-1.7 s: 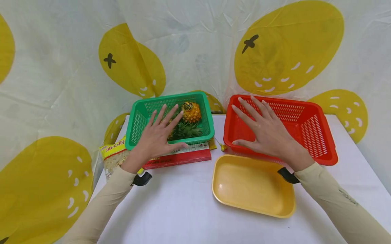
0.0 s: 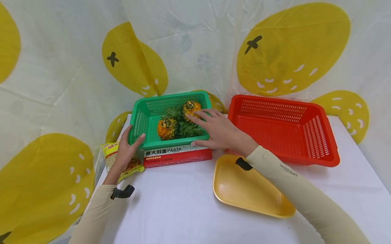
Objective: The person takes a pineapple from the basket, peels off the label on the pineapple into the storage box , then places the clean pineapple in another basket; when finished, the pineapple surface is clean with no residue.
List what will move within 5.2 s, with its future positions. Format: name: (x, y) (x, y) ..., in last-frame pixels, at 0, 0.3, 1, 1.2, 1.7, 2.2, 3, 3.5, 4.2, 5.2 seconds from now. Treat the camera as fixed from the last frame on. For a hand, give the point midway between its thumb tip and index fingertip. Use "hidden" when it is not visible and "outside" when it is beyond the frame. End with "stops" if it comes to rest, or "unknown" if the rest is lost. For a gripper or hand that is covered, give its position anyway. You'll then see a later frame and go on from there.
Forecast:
right hand: (193, 130) (185, 129) (179, 127) (179, 126) (177, 126) (177, 128) (176, 130) (177, 131) (177, 127) (181, 124)

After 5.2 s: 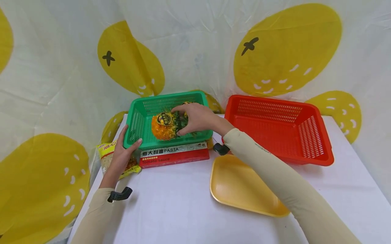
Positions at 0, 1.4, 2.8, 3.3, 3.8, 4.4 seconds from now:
small pineapple: (168, 127) (164, 172) (169, 183) stops
round black and gold label: (164, 119) (157, 167) (164, 177) stops
left hand: (135, 133) (136, 133) (135, 134) (127, 137) (159, 158) (171, 173)
right hand: (177, 124) (172, 168) (177, 179) (178, 178) stops

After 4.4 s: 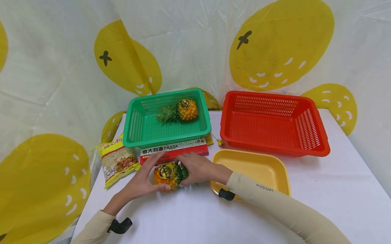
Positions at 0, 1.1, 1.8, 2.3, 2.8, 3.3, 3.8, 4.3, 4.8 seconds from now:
round black and gold label: (166, 172) (165, 171) (165, 171) (176, 161) (215, 166) (222, 177) stops
left hand: (171, 170) (177, 175) stops
right hand: (180, 175) (171, 170) (170, 165) (182, 159) (221, 162) (228, 172) (229, 170) (214, 163) (184, 169)

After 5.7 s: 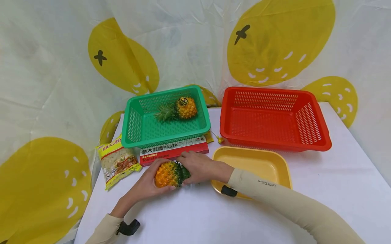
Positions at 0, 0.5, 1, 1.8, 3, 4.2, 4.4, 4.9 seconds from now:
small pineapple: (171, 175) (170, 177) (170, 178) (170, 179) (203, 121) (245, 107) stops
left hand: (176, 175) (157, 158) (132, 135) stops
right hand: (182, 174) (182, 174) (181, 176) (180, 176) (215, 121) (256, 108) stops

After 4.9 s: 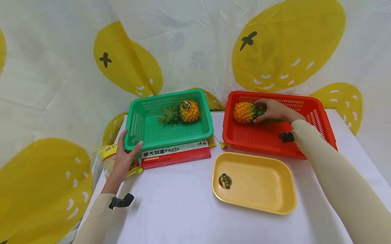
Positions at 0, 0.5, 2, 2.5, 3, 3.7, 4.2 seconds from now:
right hand: (258, 113) (260, 114) (197, 104) (190, 105) (189, 107) stops

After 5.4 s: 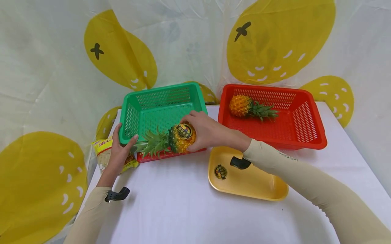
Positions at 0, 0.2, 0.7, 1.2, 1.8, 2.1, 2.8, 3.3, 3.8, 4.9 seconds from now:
small pineapple: (179, 139) (180, 148) (180, 166) stops
round black and gold label: (184, 131) (183, 141) (183, 158) (184, 160) (183, 161) (184, 161) (183, 162) (184, 162) (183, 163) (212, 159)
left hand: (130, 130) (130, 130) (130, 130) (130, 130) (132, 130) (146, 137) (176, 166) stops
right hand: (187, 137) (187, 147) (187, 165) (188, 167) (186, 168) (186, 168) (186, 168) (186, 168) (188, 159) (218, 157)

